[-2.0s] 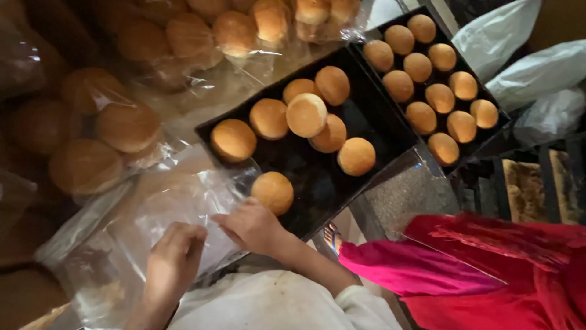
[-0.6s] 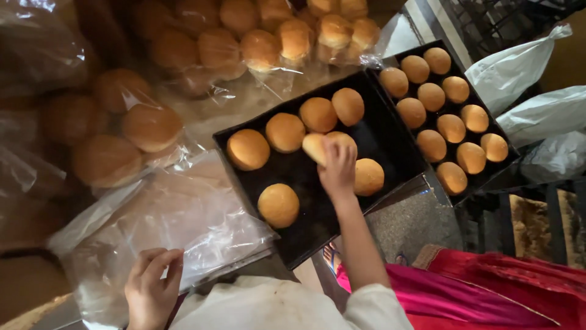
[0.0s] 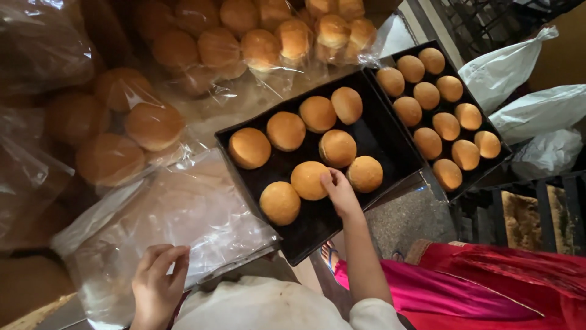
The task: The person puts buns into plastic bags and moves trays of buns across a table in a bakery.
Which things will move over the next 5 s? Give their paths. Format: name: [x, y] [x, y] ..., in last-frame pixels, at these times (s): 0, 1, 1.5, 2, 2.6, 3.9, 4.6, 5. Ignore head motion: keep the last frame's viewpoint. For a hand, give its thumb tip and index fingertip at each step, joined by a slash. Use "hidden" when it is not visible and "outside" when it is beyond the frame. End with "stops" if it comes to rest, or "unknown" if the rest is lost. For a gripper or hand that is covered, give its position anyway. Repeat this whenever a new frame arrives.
round golden bun: [310, 180] [302, 239] [285, 249] [273, 266] [304, 271] [273, 254] [277, 250] [277, 250]
round golden bun: [279, 203] [279, 209] [274, 201] [270, 193] [301, 209] [276, 202] [283, 203] [283, 203]
clear plastic bag: [206, 215] [206, 215] [201, 222] [202, 203] [231, 193] [211, 175] [212, 200] [240, 189]
left hand: [186, 253]/[183, 247] [176, 246]/[155, 237] [172, 247]/[169, 241] [110, 197]/[91, 193] [207, 192]/[200, 188] [153, 196]/[150, 190] [221, 214]/[205, 214] [158, 212]/[155, 208]
right hand: [322, 174]/[323, 167] [306, 214]/[290, 202] [292, 224]/[278, 185] [309, 243]/[290, 194] [328, 257]/[321, 207] [290, 234]/[296, 189] [215, 226]/[227, 213] [266, 204]/[272, 205]

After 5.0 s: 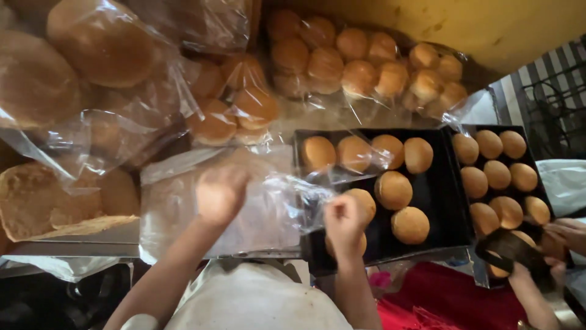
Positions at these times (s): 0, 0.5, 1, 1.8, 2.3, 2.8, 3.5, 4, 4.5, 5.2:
round golden bun: [352, 244] [352, 244] [352, 244] [352, 244] [352, 244] [331, 242] [343, 218] [337, 205] [319, 273] [274, 236]
round golden bun: [359, 205] [359, 205] [359, 205] [359, 205] [359, 205] [359, 205] [359, 205] [368, 186] [321, 229] [268, 182]
clear plastic bag: [293, 188] [276, 184] [268, 190] [273, 187] [269, 196] [264, 192] [258, 200] [261, 203] [278, 182] [266, 180]
left hand: [245, 180]/[246, 176] [262, 202]/[238, 184] [253, 206]/[245, 195] [266, 241]/[258, 245] [242, 231]/[237, 225] [244, 229]/[240, 222] [226, 227]/[221, 219] [234, 228]/[227, 215] [290, 193]/[280, 178] [285, 222]/[289, 208]
right hand: [330, 202]/[335, 205] [293, 209]/[301, 217] [306, 204]/[314, 215] [274, 210]/[303, 177] [324, 258]/[313, 248] [328, 247]/[335, 228] [360, 214]/[359, 207] [353, 199]/[383, 186] [330, 278]/[334, 234] [273, 218]/[282, 183]

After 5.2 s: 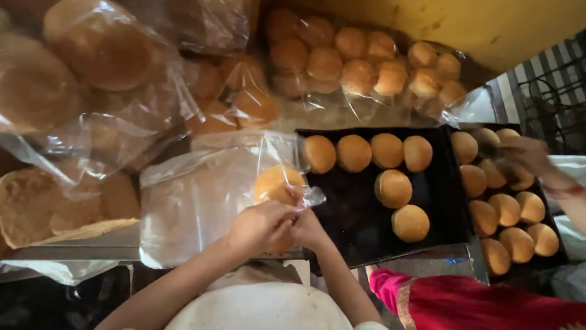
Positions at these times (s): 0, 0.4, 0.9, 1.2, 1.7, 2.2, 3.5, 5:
round golden bun: [279, 240] [272, 209] [287, 192] [254, 202] [229, 217] [198, 196] [216, 200] [216, 200]
round golden bun: [278, 186] [293, 176] [322, 167] [285, 171] [252, 178] [252, 178] [231, 178] [254, 165]
clear plastic bag: [275, 183] [287, 178] [294, 196] [276, 196] [247, 198] [238, 200] [241, 203] [250, 202]
left hand: [292, 226]/[297, 213] [268, 227]/[267, 219] [280, 253]/[277, 248] [278, 262]/[276, 259] [250, 242]/[247, 240] [269, 260]/[266, 264] [300, 230]/[298, 229] [261, 263]/[258, 258]
right hand: [277, 222]/[288, 187] [284, 207]/[315, 168] [311, 186]/[340, 175] [273, 186]/[302, 175] [251, 244]/[253, 224] [198, 213]/[191, 190] [235, 189]/[244, 166] [371, 160]/[370, 156]

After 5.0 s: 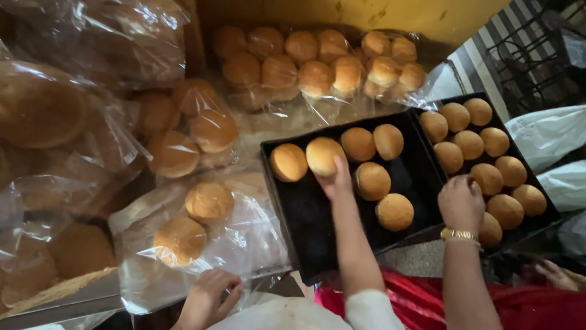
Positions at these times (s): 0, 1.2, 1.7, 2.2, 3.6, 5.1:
round golden bun: [325, 156] [294, 190] [291, 195] [327, 278] [236, 254] [207, 259]
round golden bun: [288, 162] [283, 157] [281, 159] [337, 221] [253, 215] [244, 225]
left hand: [240, 290]/[237, 285] [234, 289]/[231, 284] [230, 285]/[228, 282] [232, 277]/[230, 270] [246, 304]/[251, 292] [220, 302]/[225, 290]
right hand: [336, 156]/[337, 152] [238, 209]/[241, 208] [235, 209]/[237, 206] [231, 186]/[237, 185] [252, 250]/[260, 226] [266, 302]/[265, 286]

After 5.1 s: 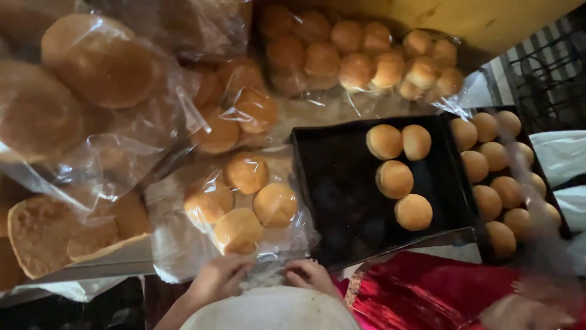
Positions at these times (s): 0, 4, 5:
clear plastic bag: [247, 209] outside outside
left hand: [247, 272]/[251, 262] outside outside
right hand: [288, 279]/[288, 265] outside outside

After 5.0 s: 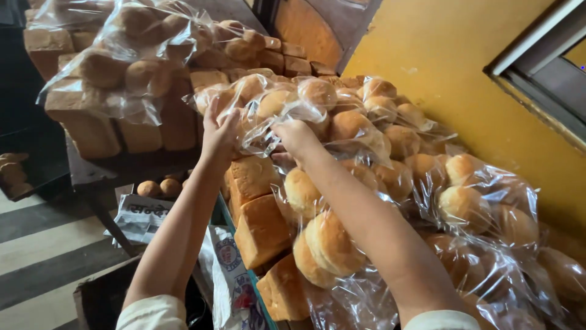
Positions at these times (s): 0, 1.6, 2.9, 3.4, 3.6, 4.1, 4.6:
right hand: [273, 124]/[270, 127] outside outside outside outside outside outside

